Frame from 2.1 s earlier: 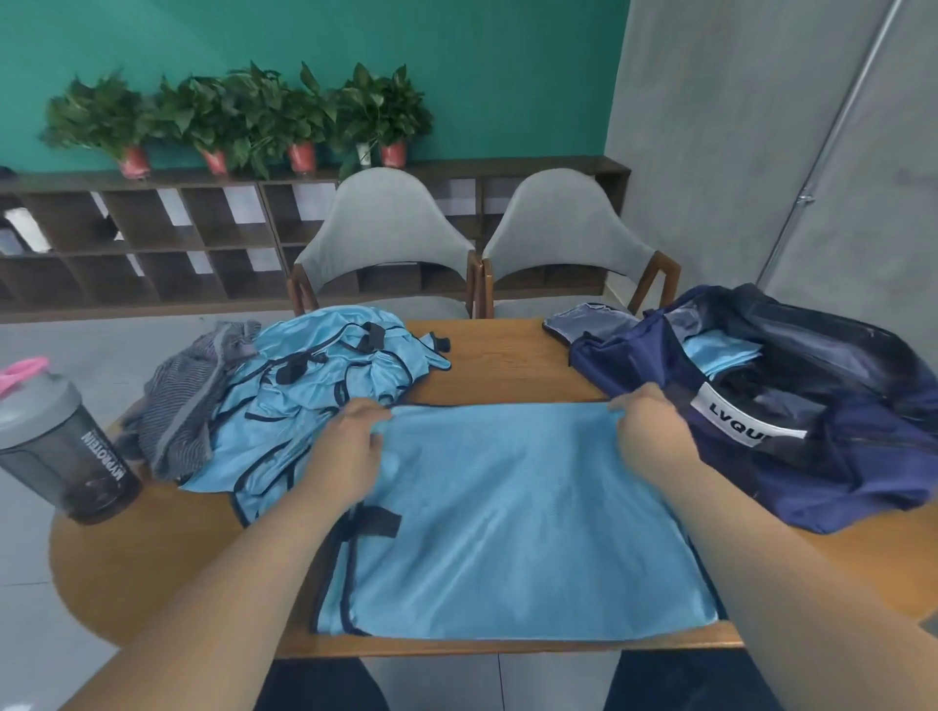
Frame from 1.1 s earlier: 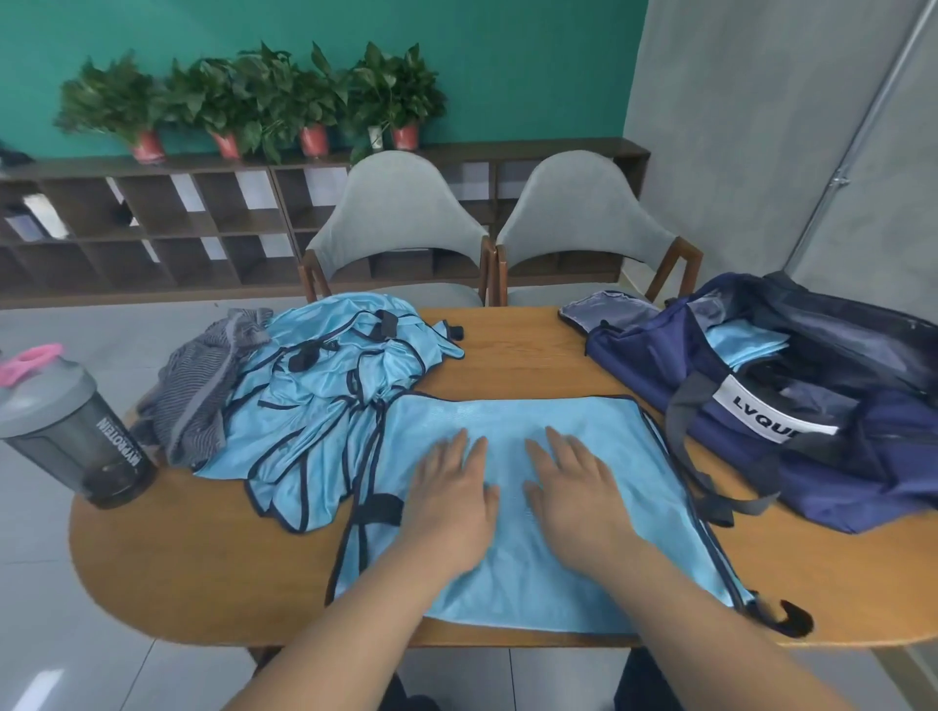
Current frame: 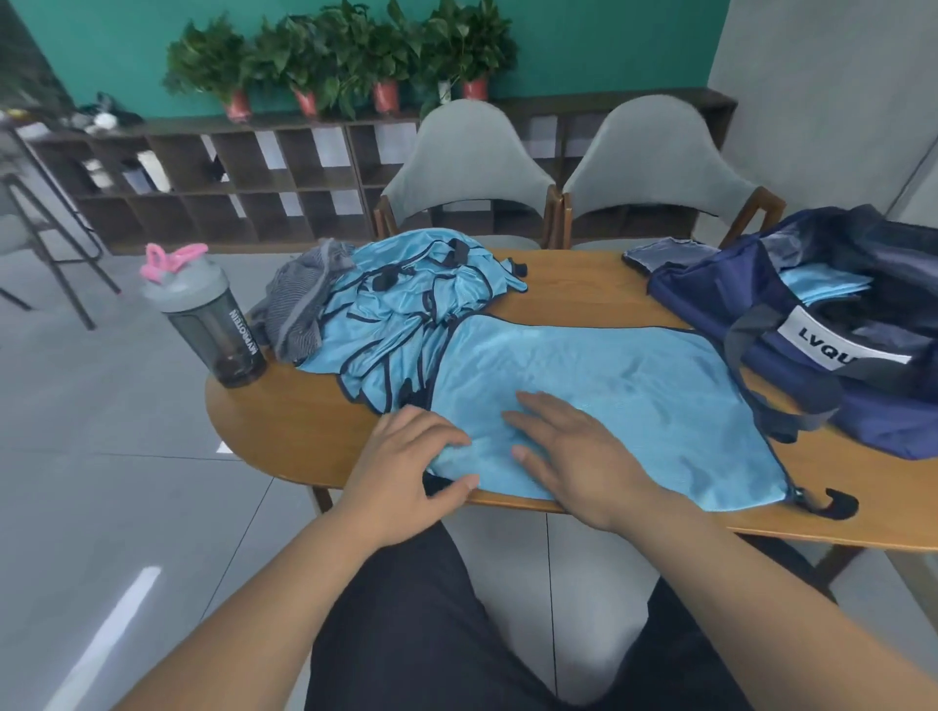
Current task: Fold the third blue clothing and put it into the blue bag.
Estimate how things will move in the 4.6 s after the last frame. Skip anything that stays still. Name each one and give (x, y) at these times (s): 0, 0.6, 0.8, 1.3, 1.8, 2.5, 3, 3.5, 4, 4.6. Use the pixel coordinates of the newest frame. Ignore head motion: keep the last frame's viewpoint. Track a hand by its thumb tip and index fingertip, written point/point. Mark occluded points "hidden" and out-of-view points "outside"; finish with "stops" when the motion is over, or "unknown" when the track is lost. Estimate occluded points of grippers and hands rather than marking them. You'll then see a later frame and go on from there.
light blue sports bib with black trim: (601, 410) (594, 413) (594, 414) (596, 412) (587, 412) (565, 402) (570, 403) (574, 415) (574, 428) (572, 428)
left hand: (475, 472)/(464, 442) (411, 469)/(422, 456) (367, 460)/(392, 439) (498, 436)/(482, 394) (519, 431)/(513, 386) (672, 499)/(670, 425) (683, 470)/(679, 451) (539, 376)/(520, 340) (523, 359)/(497, 331) (588, 374)/(569, 339)
right hand: (518, 448)/(511, 412) (499, 461)/(489, 421) (499, 461)/(488, 421) (518, 449)/(512, 417) (680, 449)/(672, 420) (770, 471)/(767, 457) (770, 485)/(748, 467) (644, 385)/(639, 353) (647, 372)/(660, 366) (695, 371)/(671, 338)

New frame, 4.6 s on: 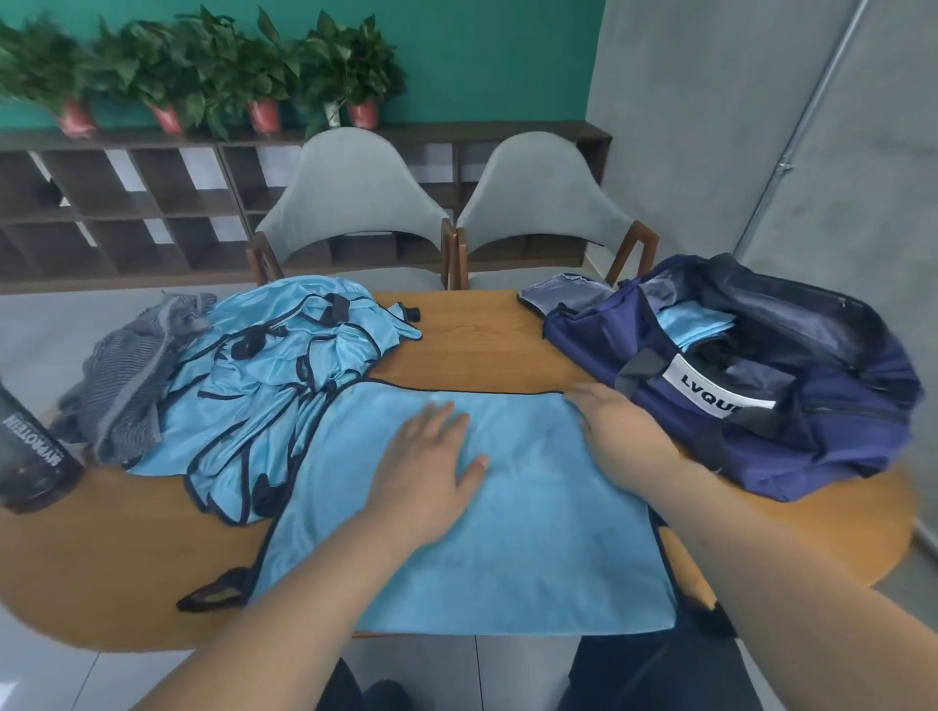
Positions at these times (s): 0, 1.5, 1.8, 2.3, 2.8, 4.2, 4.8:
light blue sports bib with black trim: (476, 506) (495, 503) (443, 502) (449, 521) (441, 515) (476, 490) (470, 490)
left hand: (485, 452)/(465, 407) (647, 511)/(639, 491) (532, 494)/(519, 498) (352, 536)/(344, 528) (317, 504)/(306, 505) (339, 430)/(337, 420) (324, 436)/(313, 418)
right hand: (595, 425)/(569, 390) (648, 357)/(647, 346) (564, 349)/(562, 338) (441, 383)/(441, 377) (476, 399)/(463, 382) (539, 416)/(548, 405) (533, 401)/(538, 396)

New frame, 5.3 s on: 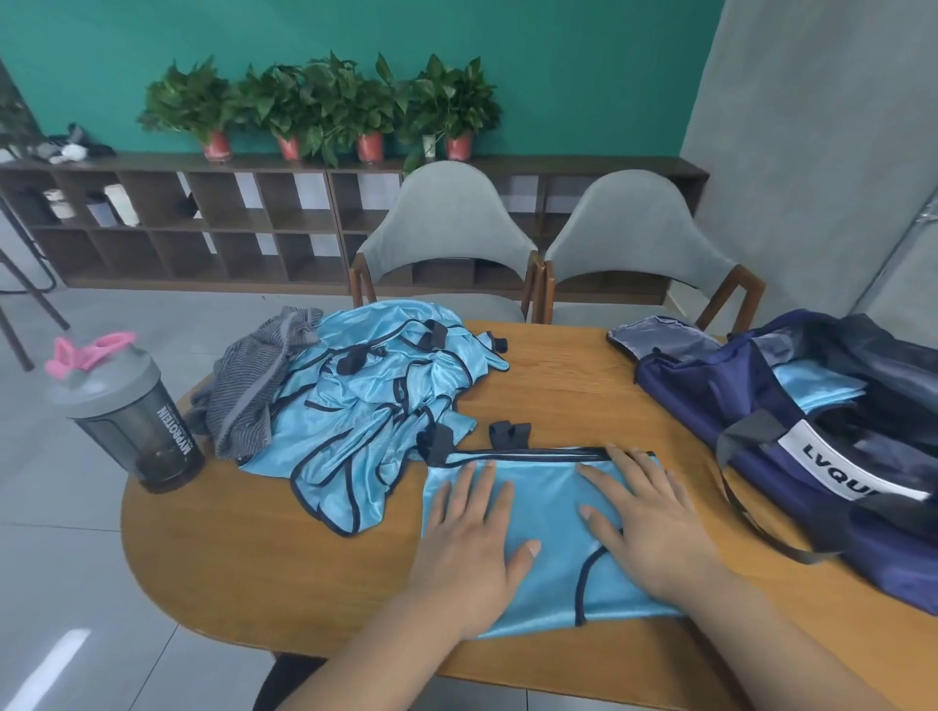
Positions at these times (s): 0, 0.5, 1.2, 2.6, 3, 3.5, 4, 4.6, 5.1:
light blue sports bib with black trim: (554, 535) (610, 534) (615, 540) (599, 542) (595, 529) (588, 517) (586, 500) (575, 491) (565, 464)
left hand: (533, 534)/(511, 473) (596, 533)/(576, 467) (523, 440)/(488, 400) (564, 508)/(544, 452) (554, 503)/(537, 448) (570, 518)/(554, 450) (583, 529)/(572, 461) (563, 516)/(570, 458) (542, 526)/(539, 458)
right hand: (587, 507)/(583, 467) (609, 509)/(602, 468) (545, 497)/(535, 466) (558, 473)/(550, 439) (576, 510)/(573, 475) (601, 510)/(602, 459) (616, 511)/(634, 463) (601, 535)/(591, 493) (572, 521)/(572, 476)

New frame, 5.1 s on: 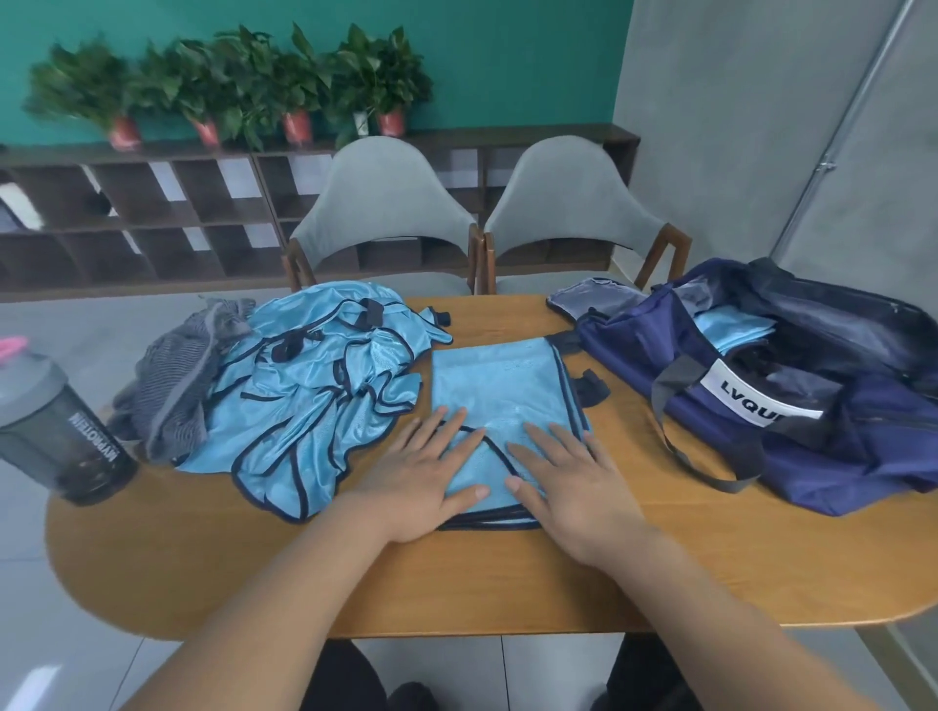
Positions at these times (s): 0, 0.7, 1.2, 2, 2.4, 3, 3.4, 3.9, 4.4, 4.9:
light blue sports bib with black trim: (506, 425) (505, 426) (511, 424) (515, 413) (517, 416) (521, 428) (531, 454) (518, 452) (511, 454) (526, 429)
left hand: (487, 485)/(482, 422) (501, 523)/(494, 477) (491, 517)/(494, 450) (486, 489)/(508, 456) (484, 494)/(509, 457) (491, 482)/(498, 472) (457, 419)/(462, 409) (441, 433)/(452, 424) (448, 444)/(439, 416) (471, 441)/(461, 412)
right hand: (514, 477)/(514, 436) (538, 523)/(535, 489) (557, 481)/(563, 477) (562, 473)/(566, 474) (600, 502)/(582, 477) (624, 463)/(608, 450) (570, 389)/(561, 376) (547, 388)/(545, 376) (534, 418)/(538, 402) (547, 425)/(538, 401)

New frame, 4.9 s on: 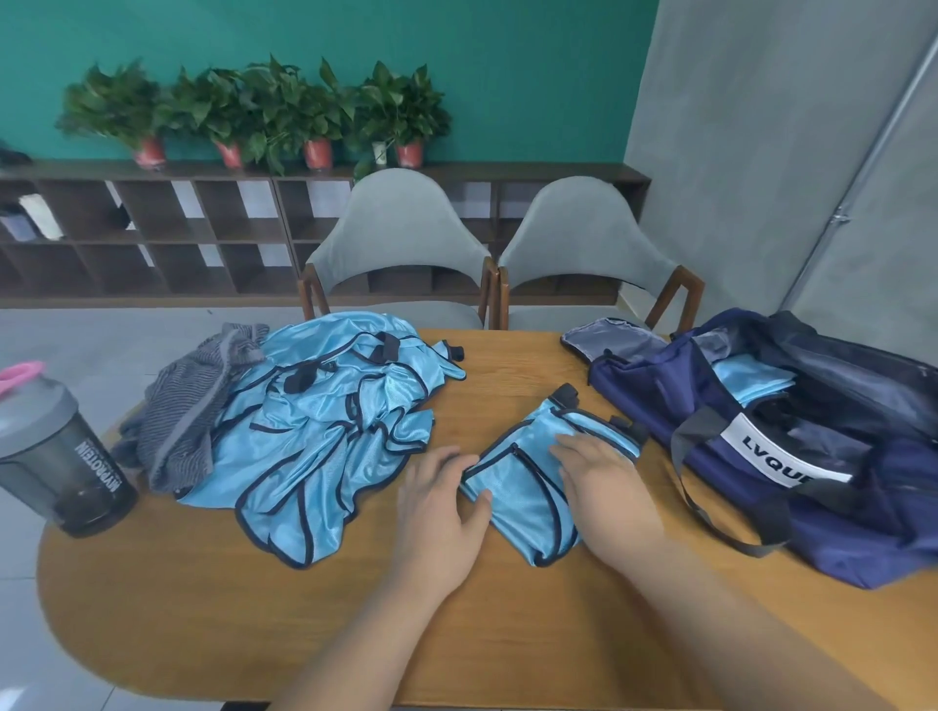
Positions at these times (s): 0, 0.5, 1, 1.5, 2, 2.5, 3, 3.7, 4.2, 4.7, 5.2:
light blue sports bib with black trim: (542, 476) (535, 474) (536, 473) (526, 470) (527, 469) (525, 465) (532, 494) (522, 516) (534, 521) (519, 526) (523, 505)
left hand: (486, 488)/(476, 456) (488, 494)/(483, 489) (492, 499)/(502, 452) (492, 493)/(498, 445) (470, 514)/(490, 491) (492, 535)/(496, 498) (487, 520)/(493, 503) (474, 480)/(482, 481) (503, 492)/(512, 469) (524, 534)/(503, 471) (519, 506)/(499, 448)
right hand: (564, 472)/(554, 446) (546, 484)/(543, 448) (564, 534)/(556, 477) (571, 532)/(559, 480) (583, 539)/(578, 511) (593, 517)/(584, 505) (613, 509)/(598, 506) (550, 464)/(553, 470) (552, 477)/(544, 476) (532, 520)/(531, 474) (537, 502)/(544, 451)

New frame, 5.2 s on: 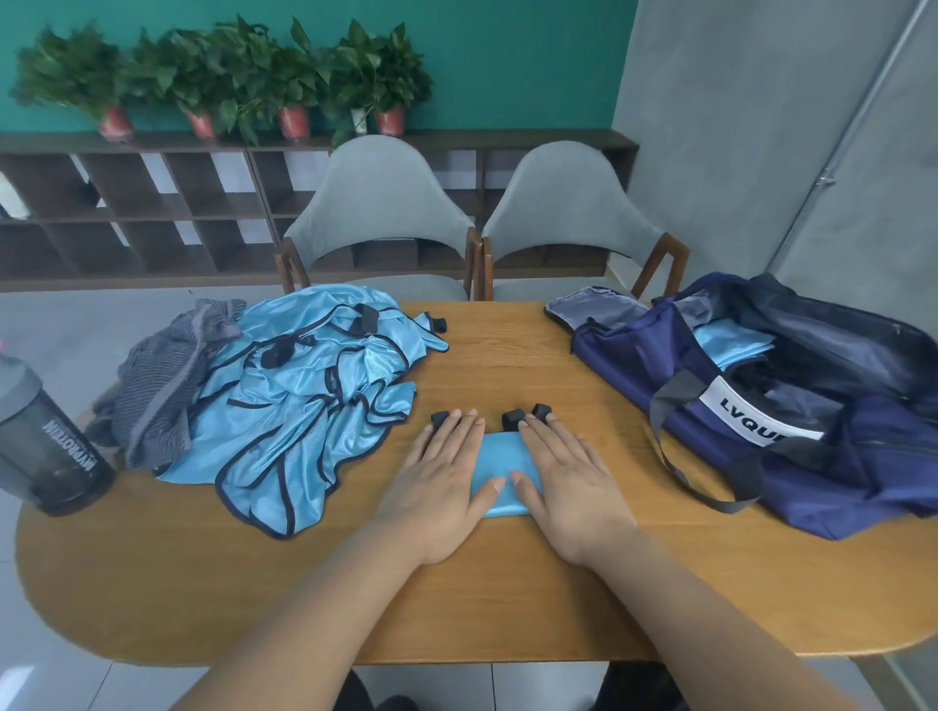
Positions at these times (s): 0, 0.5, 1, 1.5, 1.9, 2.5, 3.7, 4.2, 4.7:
light blue sports bib with black trim: (504, 471) (504, 468) (515, 477) (532, 477) (558, 469) (712, 414) (810, 467) (733, 345) (705, 352)
left hand: (500, 472)/(480, 416) (486, 463)/(466, 407) (442, 435)/(433, 411) (513, 448)/(489, 467) (553, 447)/(539, 448) (700, 390)/(686, 363) (726, 340)/(711, 332) (703, 313)/(733, 279) (687, 330)/(742, 284)
right hand: (517, 468)/(525, 418) (527, 465)/(531, 417) (508, 434)/(521, 437) (561, 463)/(574, 474) (590, 468)/(602, 473) (770, 399)/(794, 359) (813, 415)/(784, 412) (758, 343)/(740, 336) (740, 351)/(744, 361)

